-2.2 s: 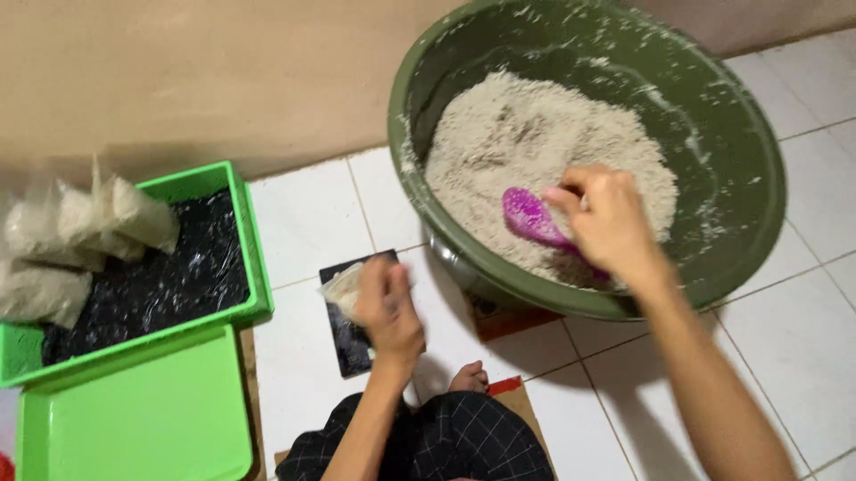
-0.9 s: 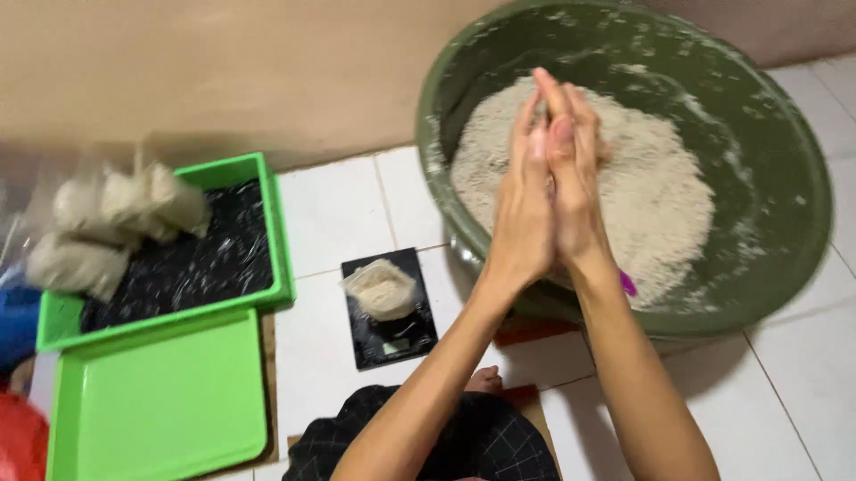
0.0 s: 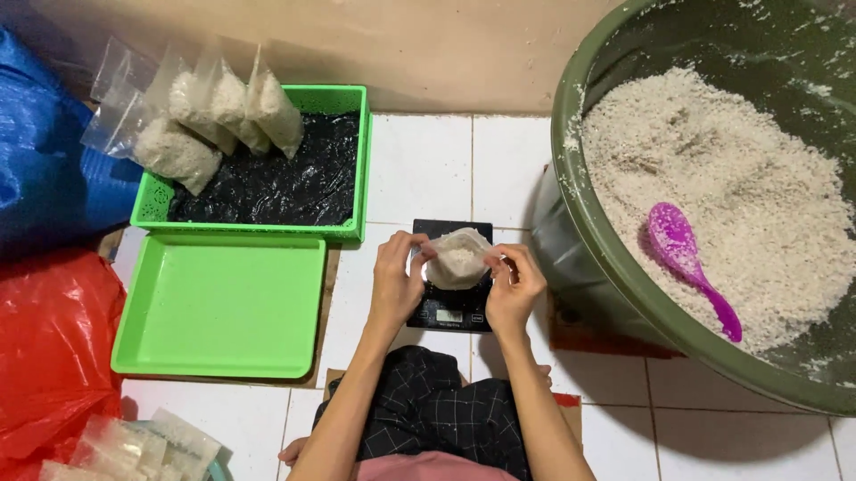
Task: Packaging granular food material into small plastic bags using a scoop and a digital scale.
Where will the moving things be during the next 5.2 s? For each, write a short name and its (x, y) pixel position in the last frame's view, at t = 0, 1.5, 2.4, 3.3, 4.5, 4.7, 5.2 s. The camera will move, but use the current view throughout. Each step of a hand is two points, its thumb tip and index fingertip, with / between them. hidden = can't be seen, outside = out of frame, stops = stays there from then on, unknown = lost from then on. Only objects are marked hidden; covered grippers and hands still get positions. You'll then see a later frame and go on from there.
left hand: (429, 250)/(433, 250) (413, 266)/(433, 253) (426, 267)/(442, 252) (439, 273)/(453, 249) (427, 269)/(448, 241) (425, 267)/(448, 242) (423, 263)/(441, 242)
right hand: (491, 250)/(486, 252) (485, 252)/(479, 268) (489, 259)/(472, 265) (489, 261)/(471, 266) (486, 255)/(485, 268) stops

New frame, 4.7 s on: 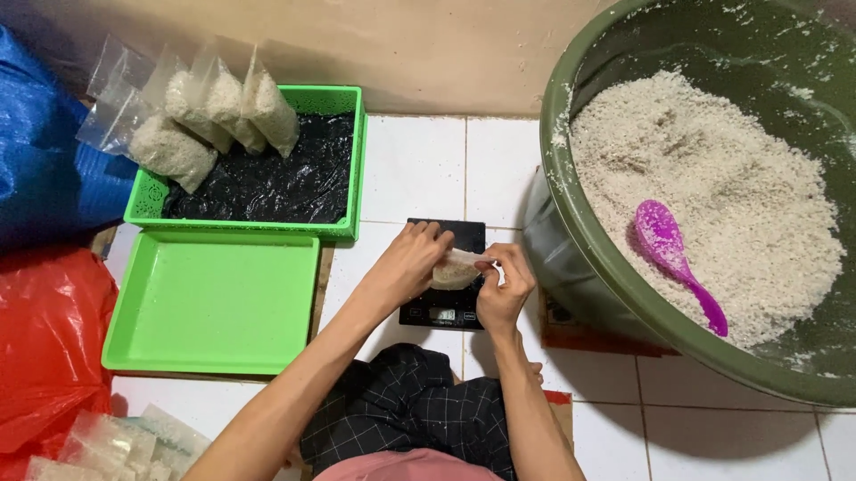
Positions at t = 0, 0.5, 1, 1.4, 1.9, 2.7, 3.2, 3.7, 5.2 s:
small clear plastic bag: (455, 270) (451, 268) (450, 269) (454, 271) (461, 273) (474, 268) (482, 265) (454, 273) (300, 109)
left hand: (420, 265)/(442, 240) (417, 261)/(435, 240) (420, 266)/(441, 243) (444, 273)/(449, 249) (440, 274)/(452, 251) (454, 268)/(469, 256) (462, 270)/(473, 254) (418, 270)/(433, 248) (283, 98)/(268, 87)
right hand: (478, 252)/(477, 262) (480, 251)/(480, 260) (485, 252)/(481, 263) (476, 255)/(473, 263) (472, 254)/(472, 265) (485, 251)/(482, 265) (500, 259)/(498, 252) (496, 264)/(491, 263) (471, 266)/(470, 268)

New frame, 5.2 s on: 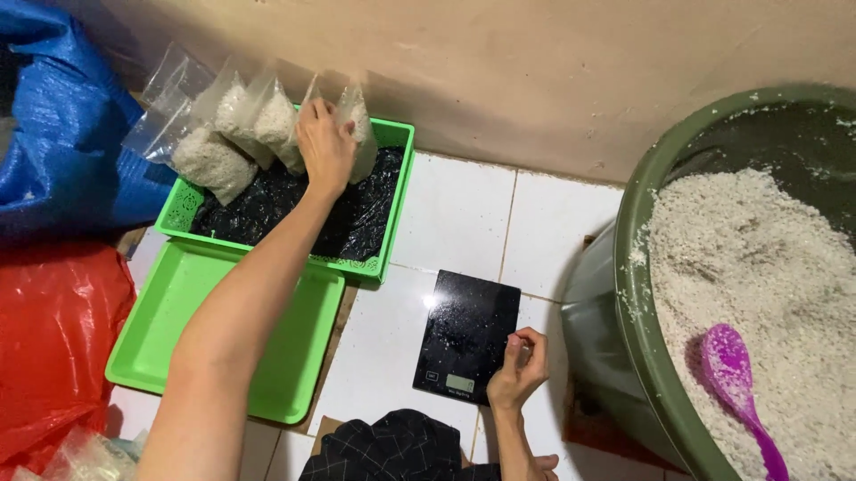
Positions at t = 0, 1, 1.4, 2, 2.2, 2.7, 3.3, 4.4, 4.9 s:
small clear plastic bag: hidden outside outside outside (252, 410) (414, 356) (444, 353) (493, 391) (505, 400)
left hand: (342, 124)/(330, 111) (266, 355)/(259, 332) outside outside/(119, 409) (313, 425)/(306, 334) (411, 409)/(444, 315) (402, 403)/(424, 312) (525, 454)/(489, 341) (527, 454)/(504, 359)
right hand: (515, 335)/(512, 334) (492, 327)/(492, 330) (486, 340)/(484, 338) (441, 354)/(444, 351) (432, 364)/(427, 348) (479, 339)/(483, 319) (509, 334)/(512, 317) (509, 332)/(496, 318) (508, 336)/(506, 321)

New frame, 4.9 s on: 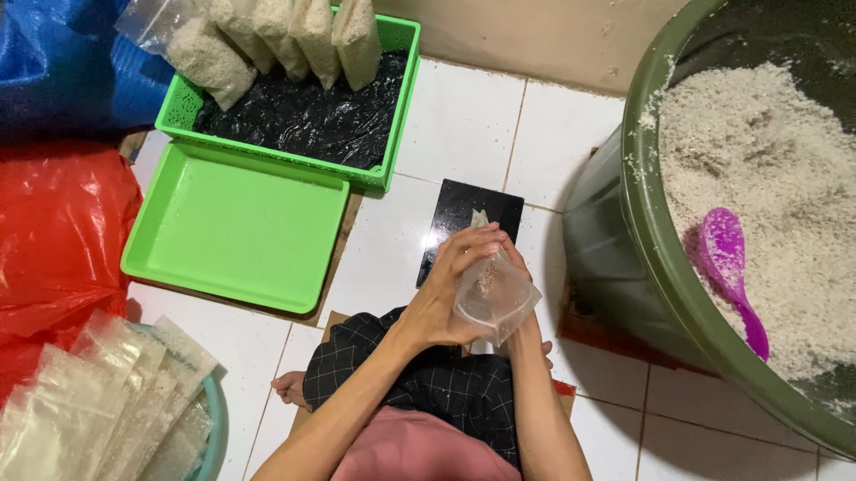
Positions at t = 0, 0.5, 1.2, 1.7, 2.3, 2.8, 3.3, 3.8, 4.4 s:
purple plastic scoop: (729, 271) (729, 271) (726, 273) (745, 249) (764, 250) outside outside outside (814, 222)
small clear plastic bag: (492, 291) (537, 240) outside outside (851, 164) (814, 175) (802, 175) (802, 156) (804, 171)
left hand: (511, 338)/(492, 244) (538, 282)/(527, 174) outside outside (836, 220)/outside (796, 227)/(839, 117) (775, 221)/(820, 120) (788, 192)/(790, 101) (773, 212)/(786, 124)
right hand: (500, 251)/(498, 238) (569, 290)/(570, 267) (752, 317)/(765, 321) (787, 275)/(800, 270) (789, 249)/(807, 257) outside outside outside (828, 245)/(843, 246)

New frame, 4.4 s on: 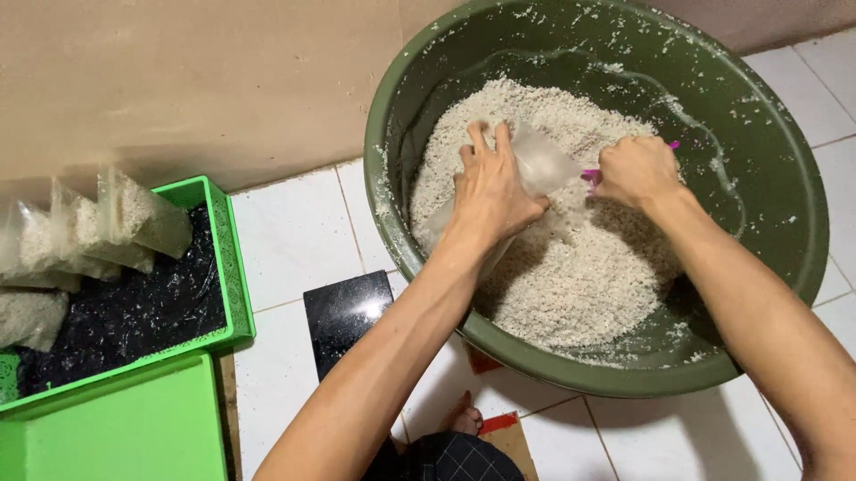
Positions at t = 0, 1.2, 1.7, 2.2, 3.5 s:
purple plastic scoop: (591, 174) (606, 142) (652, 98) (579, 186) (608, 144)
small clear plastic bag: (524, 171) (527, 168) (525, 153) (539, 146) (534, 167)
left hand: (537, 201)/(504, 132) (526, 204)/(508, 122) (535, 182)/(505, 112) (560, 180)/(513, 98) (541, 204)/(514, 125)
right hand: (610, 186)/(621, 181) (624, 134)/(648, 142) (692, 108)/(702, 126) (595, 190)/(622, 194) (633, 136)/(655, 145)

